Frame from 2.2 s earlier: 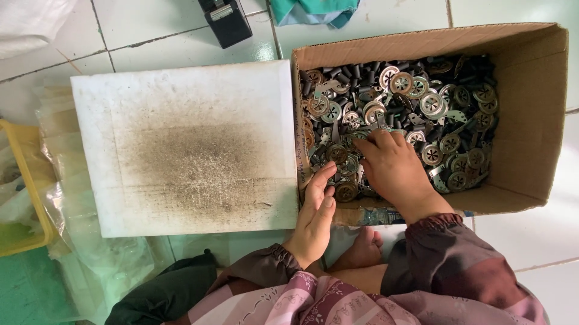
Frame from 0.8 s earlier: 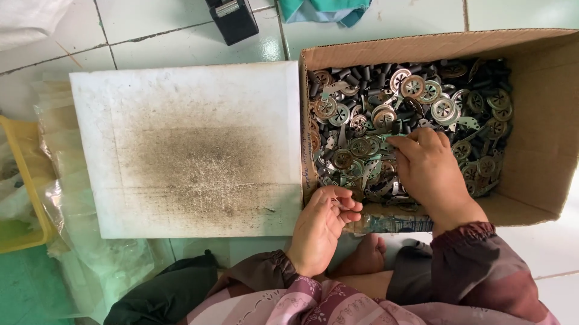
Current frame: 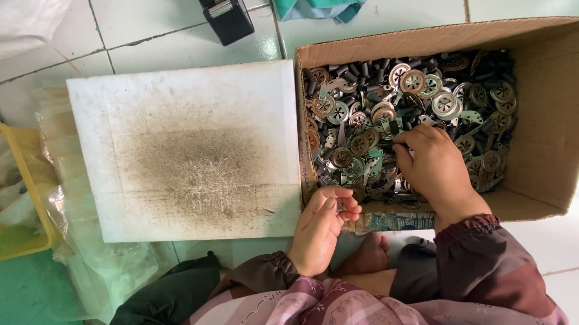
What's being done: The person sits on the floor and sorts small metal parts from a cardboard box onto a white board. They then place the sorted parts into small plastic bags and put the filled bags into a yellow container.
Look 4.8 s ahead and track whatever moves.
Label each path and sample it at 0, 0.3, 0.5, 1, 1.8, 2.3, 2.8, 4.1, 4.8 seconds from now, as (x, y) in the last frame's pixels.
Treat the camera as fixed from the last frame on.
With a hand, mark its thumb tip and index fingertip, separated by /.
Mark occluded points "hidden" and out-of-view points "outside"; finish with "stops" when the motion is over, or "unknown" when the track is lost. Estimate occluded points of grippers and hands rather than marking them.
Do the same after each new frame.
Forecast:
small flat metal plate: hidden (390, 140) (392, 140) (344, 205) hidden hidden hidden hidden hidden
left hand: (332, 200)/(350, 196) (333, 202)/(352, 194) (332, 202)/(352, 188) (323, 198)/(350, 182) (331, 204)/(355, 217) (332, 204)/(356, 215) (330, 203)/(350, 209) (330, 205)/(352, 207) (332, 206)/(353, 204)
right hand: (398, 146)/(397, 141) (402, 144)/(398, 141) (406, 144)/(402, 141) (352, 214)/(337, 197) (372, 172)/(370, 158) (363, 171)/(362, 144) (360, 166)/(374, 160) (362, 162)/(370, 160) (379, 166)/(377, 166)

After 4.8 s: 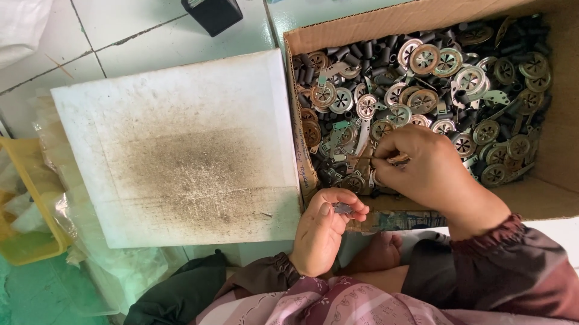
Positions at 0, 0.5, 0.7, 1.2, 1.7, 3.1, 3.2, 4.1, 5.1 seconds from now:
bunch of small flat metal plates: (342, 209) (345, 211) (344, 211) (342, 212) (342, 211) (363, 219) (366, 220) (358, 212) (386, 243)
round slotted metal disc: hidden hidden hidden hidden hidden (414, 157) (443, 148) hidden hidden
left hand: (328, 206)/(352, 202) (323, 200)/(353, 199) (324, 202)/(353, 202) (322, 204)/(351, 203) (323, 205)/(351, 202) (345, 215)/(367, 217) (347, 217)/(370, 219) (336, 207)/(357, 207) (365, 230)/(387, 237)
right hand: (381, 159)/(378, 160) (384, 170)/(378, 174) (388, 172)/(363, 167) (387, 177)/(370, 173) (378, 171)/(375, 174) (437, 157)/(437, 157) (463, 152)/(466, 152) (365, 167)/(364, 158) (352, 193)/(348, 164)

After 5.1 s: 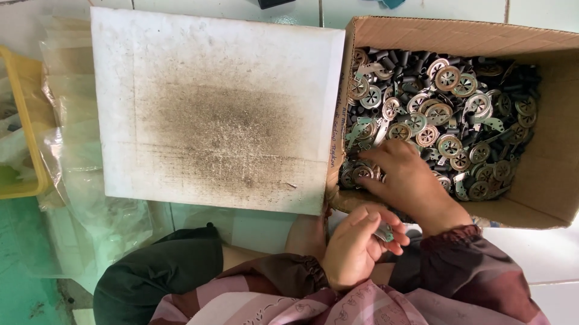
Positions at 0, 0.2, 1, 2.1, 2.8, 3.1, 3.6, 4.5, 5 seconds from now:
bunch of small flat metal plates: (384, 233) (395, 248) (404, 252) (396, 232) (247, 131) (232, 134) stops
left hand: (378, 213)/(395, 222) (392, 230)/(408, 240) (402, 234)/(417, 246) (387, 216)/(406, 227) (192, 140)/(230, 121) (135, 187)/(188, 137) (156, 257)/(185, 202) (336, 254)/(372, 232) (373, 205)/(391, 219)
right hand: (362, 182)/(363, 155) (353, 186)/(352, 158) (367, 180)/(369, 166) (387, 164)/(387, 158) (262, 144)/(252, 138) (267, 158)/(262, 147) (305, 261)/(309, 251) (403, 178)/(407, 163) (357, 170)/(353, 137)

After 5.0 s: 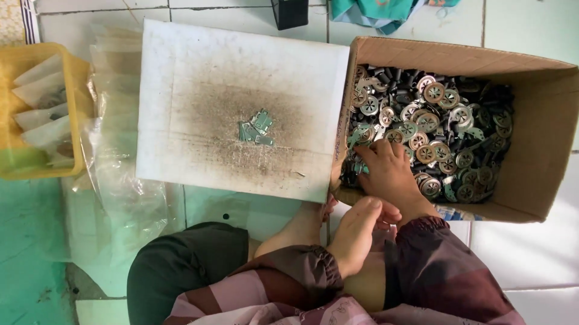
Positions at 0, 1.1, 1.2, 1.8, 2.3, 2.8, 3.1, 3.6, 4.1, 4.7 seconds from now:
bunch of small flat metal plates: hidden (352, 196) (352, 199) (356, 197) (354, 197) (371, 212) (381, 220) hidden hidden (359, 205)
left hand: (377, 201)/(393, 214) (343, 184)/(359, 179) (344, 187)/(360, 182) (341, 187)/(361, 176) (340, 186)/(361, 178) (389, 216)/(399, 219) (394, 221)/(401, 222) (388, 217)/(396, 216) (379, 208)/(386, 206) (348, 187)/(371, 187)
right hand: (361, 176)/(358, 147) (373, 173)/(374, 164) (372, 164)/(371, 152) (369, 172)/(371, 167) (381, 184)/(374, 164) (360, 185)/(358, 163) (365, 171)/(369, 160) (358, 170)/(359, 156) (368, 158)/(366, 157) (369, 206)/(361, 188)

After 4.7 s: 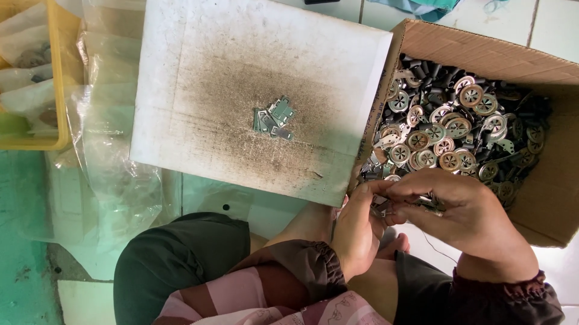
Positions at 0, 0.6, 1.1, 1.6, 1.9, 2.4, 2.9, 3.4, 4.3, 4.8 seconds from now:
bunch of small flat metal plates: (380, 208) (411, 243) hidden hidden hidden hidden hidden hidden hidden hidden
left hand: (371, 187)/(395, 189) (418, 222)/(428, 232) (417, 220)/(426, 228) (416, 219)/(425, 227) (417, 221)/(427, 229) (419, 225)/(430, 232) (417, 223)/(427, 229) (418, 223)/(426, 230) (419, 224)/(429, 231) (409, 215)/(421, 220)
right hand: (398, 213)/(391, 192) (371, 180)/(371, 165) (369, 174)/(376, 166) (375, 174)/(375, 167) (401, 148)/(407, 140) (371, 172)/(377, 158) (374, 168)/(378, 160) (396, 159)/(398, 151) (386, 171)/(384, 167) (405, 155)/(406, 145)

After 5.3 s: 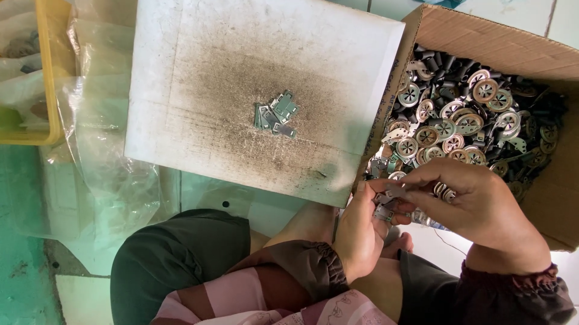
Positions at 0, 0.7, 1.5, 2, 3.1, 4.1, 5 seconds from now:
bunch of small flat metal plates: (384, 211) (408, 226) hidden hidden hidden hidden hidden
left hand: (364, 180)/(399, 185) (412, 207)/(421, 216) (421, 220)/(430, 225) (420, 220)/(428, 222) (421, 219)/(429, 221) (420, 218)/(428, 220) (417, 216)/(425, 220)
right hand: (408, 194)/(402, 183) (395, 163)/(391, 156) (382, 170)/(381, 155) (381, 166)/(383, 159) stops

